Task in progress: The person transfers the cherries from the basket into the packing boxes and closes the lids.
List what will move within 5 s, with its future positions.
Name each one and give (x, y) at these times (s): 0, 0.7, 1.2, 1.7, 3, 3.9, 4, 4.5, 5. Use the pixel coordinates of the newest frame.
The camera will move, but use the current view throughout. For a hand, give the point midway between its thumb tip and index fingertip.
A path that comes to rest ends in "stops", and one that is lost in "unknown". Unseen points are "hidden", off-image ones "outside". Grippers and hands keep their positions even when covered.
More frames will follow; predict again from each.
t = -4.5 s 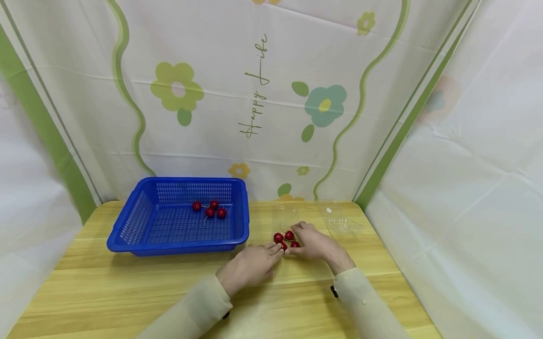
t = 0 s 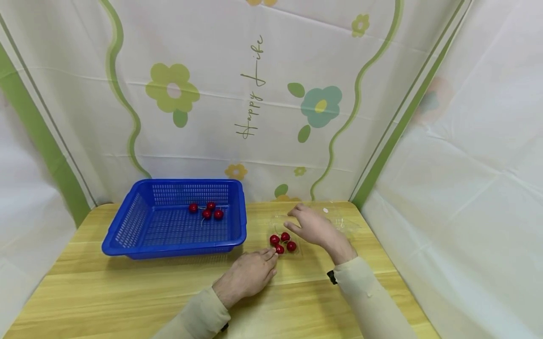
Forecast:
left hand: (276, 266) (270, 268) (267, 255) (268, 247) (267, 242) (265, 242) (265, 242) (265, 242) (270, 245)
right hand: (286, 222) (281, 232) (280, 243) (281, 244) (290, 247) (290, 242) stops

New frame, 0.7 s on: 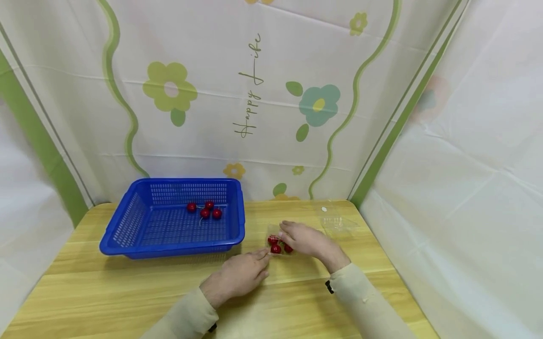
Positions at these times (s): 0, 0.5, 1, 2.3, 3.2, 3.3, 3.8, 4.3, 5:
left hand: (269, 267) (266, 254) (266, 246) (266, 241) (263, 241) (263, 241) (264, 241) (268, 244) (271, 245)
right hand: (279, 231) (278, 242) (279, 243) (289, 246) (289, 241) (289, 241) (289, 241) (286, 238) (283, 242)

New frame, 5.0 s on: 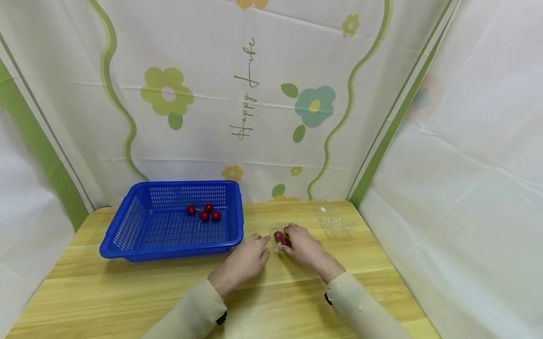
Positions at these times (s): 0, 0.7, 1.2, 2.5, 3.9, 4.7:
clear plastic clamshell box: (283, 238) (288, 229) (293, 223) (301, 206) stops
red cherry: (278, 235) (285, 226) (289, 221) (296, 205) stops
left hand: (269, 246) (249, 233) (243, 233) stops
right hand: (282, 243) (287, 233) (293, 229) (301, 207) (327, 218) (329, 215)

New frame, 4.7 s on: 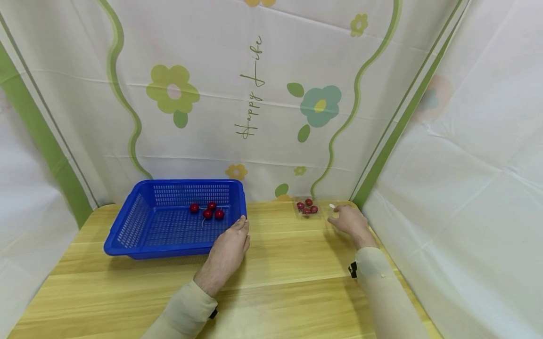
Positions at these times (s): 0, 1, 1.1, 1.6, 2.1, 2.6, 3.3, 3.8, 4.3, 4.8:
clear clamshell box with white sticker: (339, 218) (308, 217) (304, 217) (289, 222) (282, 228) (279, 230) (276, 231) (279, 233) stops
left hand: (247, 231) (247, 231) (247, 230) (247, 231) (247, 231) (247, 231) (247, 231) (247, 231) (247, 231) (235, 220)
right hand: (333, 216) (303, 220) (300, 221) (286, 228) (279, 234) (274, 235) (288, 231) (287, 243) (283, 245) (283, 245)

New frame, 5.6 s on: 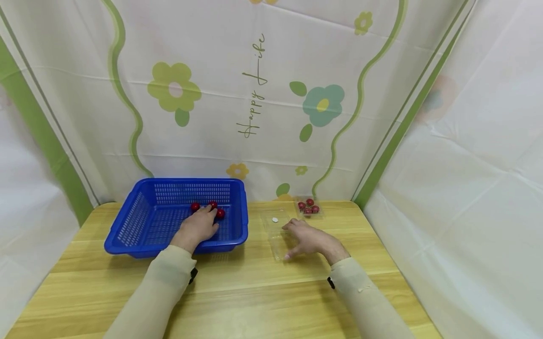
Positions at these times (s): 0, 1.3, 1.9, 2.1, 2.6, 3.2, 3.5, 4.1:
red cherry: hidden hidden (217, 212) (220, 208) (229, 204) (248, 212) (257, 217) (273, 228)
left hand: (216, 219) (211, 225) (218, 216) (222, 212) (231, 207) (250, 213) (259, 219) (274, 230)

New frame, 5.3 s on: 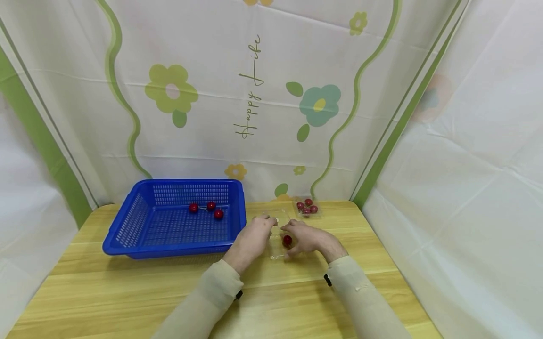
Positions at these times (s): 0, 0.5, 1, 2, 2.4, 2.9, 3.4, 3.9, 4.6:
red cherry: (219, 215) (219, 215) hidden hidden hidden hidden (225, 218) (229, 213) (238, 210)
left hand: (272, 232) (260, 219) (240, 209) (224, 220) (223, 222) (220, 231) (225, 225) (230, 217) (240, 211)

